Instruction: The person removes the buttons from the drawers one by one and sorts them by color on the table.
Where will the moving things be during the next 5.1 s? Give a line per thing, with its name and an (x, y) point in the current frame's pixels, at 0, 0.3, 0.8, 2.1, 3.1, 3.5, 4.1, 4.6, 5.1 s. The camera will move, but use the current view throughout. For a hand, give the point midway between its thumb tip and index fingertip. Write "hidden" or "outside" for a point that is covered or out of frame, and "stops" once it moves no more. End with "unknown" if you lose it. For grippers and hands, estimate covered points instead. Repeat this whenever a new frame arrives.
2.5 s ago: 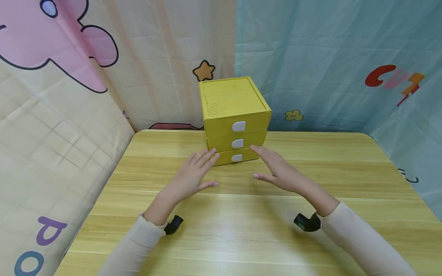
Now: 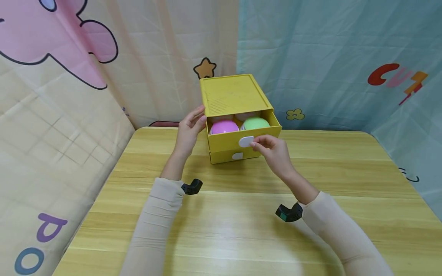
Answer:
yellow drawer with white handle: (244, 140) (246, 150) (250, 161) (255, 178) stops
green dome button: (255, 124) (255, 124) (255, 124) (255, 124) (255, 124) (263, 157) (270, 143) (305, 140) (320, 160)
right hand: (251, 144) (255, 155) (260, 168) (266, 185) (263, 160) (261, 162) (271, 145) (306, 142) (318, 161)

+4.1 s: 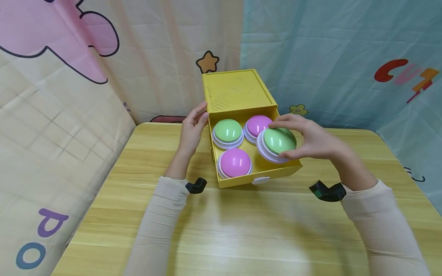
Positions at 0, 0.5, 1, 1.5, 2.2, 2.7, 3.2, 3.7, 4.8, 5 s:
green dome button: (278, 143) (313, 140) (326, 160) (322, 180) (321, 187) (317, 188) stops
right hand: (275, 143) (311, 140) (323, 159) (319, 179) (317, 185) (318, 168) (303, 152) (266, 149) (231, 164) (232, 165)

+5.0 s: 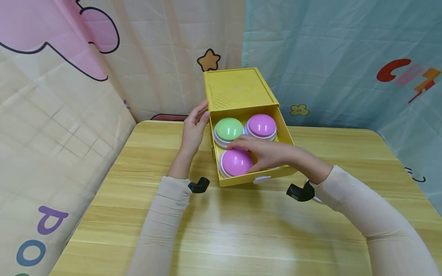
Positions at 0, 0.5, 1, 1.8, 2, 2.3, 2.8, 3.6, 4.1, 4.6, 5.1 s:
pink dome button: (237, 163) (244, 155) (268, 142) (338, 164) (345, 176) (346, 193) (336, 214) (330, 218) stops
right hand: (233, 163) (242, 156) (270, 142) (340, 165) (348, 176) (349, 193) (339, 213) (333, 217) (332, 190) (315, 154) (284, 124)

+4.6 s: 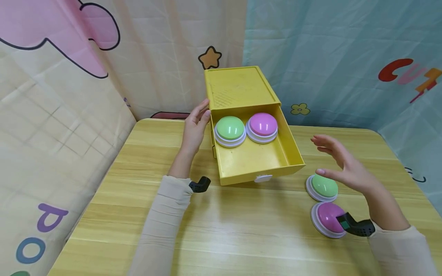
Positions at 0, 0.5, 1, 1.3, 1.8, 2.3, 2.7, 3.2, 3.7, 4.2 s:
pink dome button: (262, 126) (262, 126) (262, 126) (262, 125) (263, 131) (265, 132) (274, 133) (306, 142) (348, 169) (370, 200)
right hand: (316, 154) (285, 123) (262, 120) (258, 126) (260, 132) (262, 133) (271, 134) (304, 144) (347, 170) (367, 196)

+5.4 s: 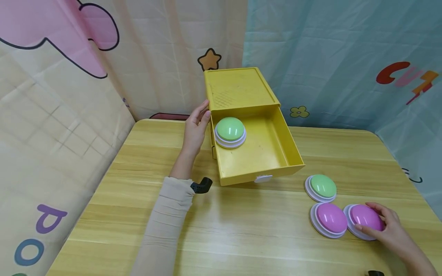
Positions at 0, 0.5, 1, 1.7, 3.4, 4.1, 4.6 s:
green dome button: (230, 130) (230, 130) (230, 130) (230, 130) (232, 143) (266, 126) (304, 134)
right hand: (364, 212) (354, 182) (308, 154) (249, 128) (231, 141) (267, 124) (307, 132)

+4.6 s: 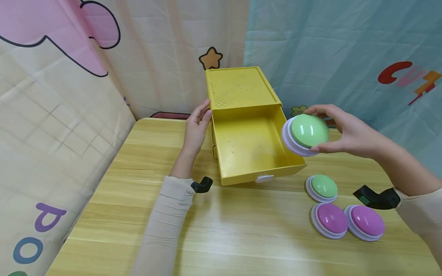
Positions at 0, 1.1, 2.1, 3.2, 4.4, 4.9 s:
yellow drawer with white handle: (262, 174) (262, 174) (262, 174) (262, 174) (255, 147) hidden
green dome button: (307, 133) (357, 179) (353, 190) stops
right hand: (309, 131) (361, 177) (355, 188) (288, 185) (263, 152) unknown

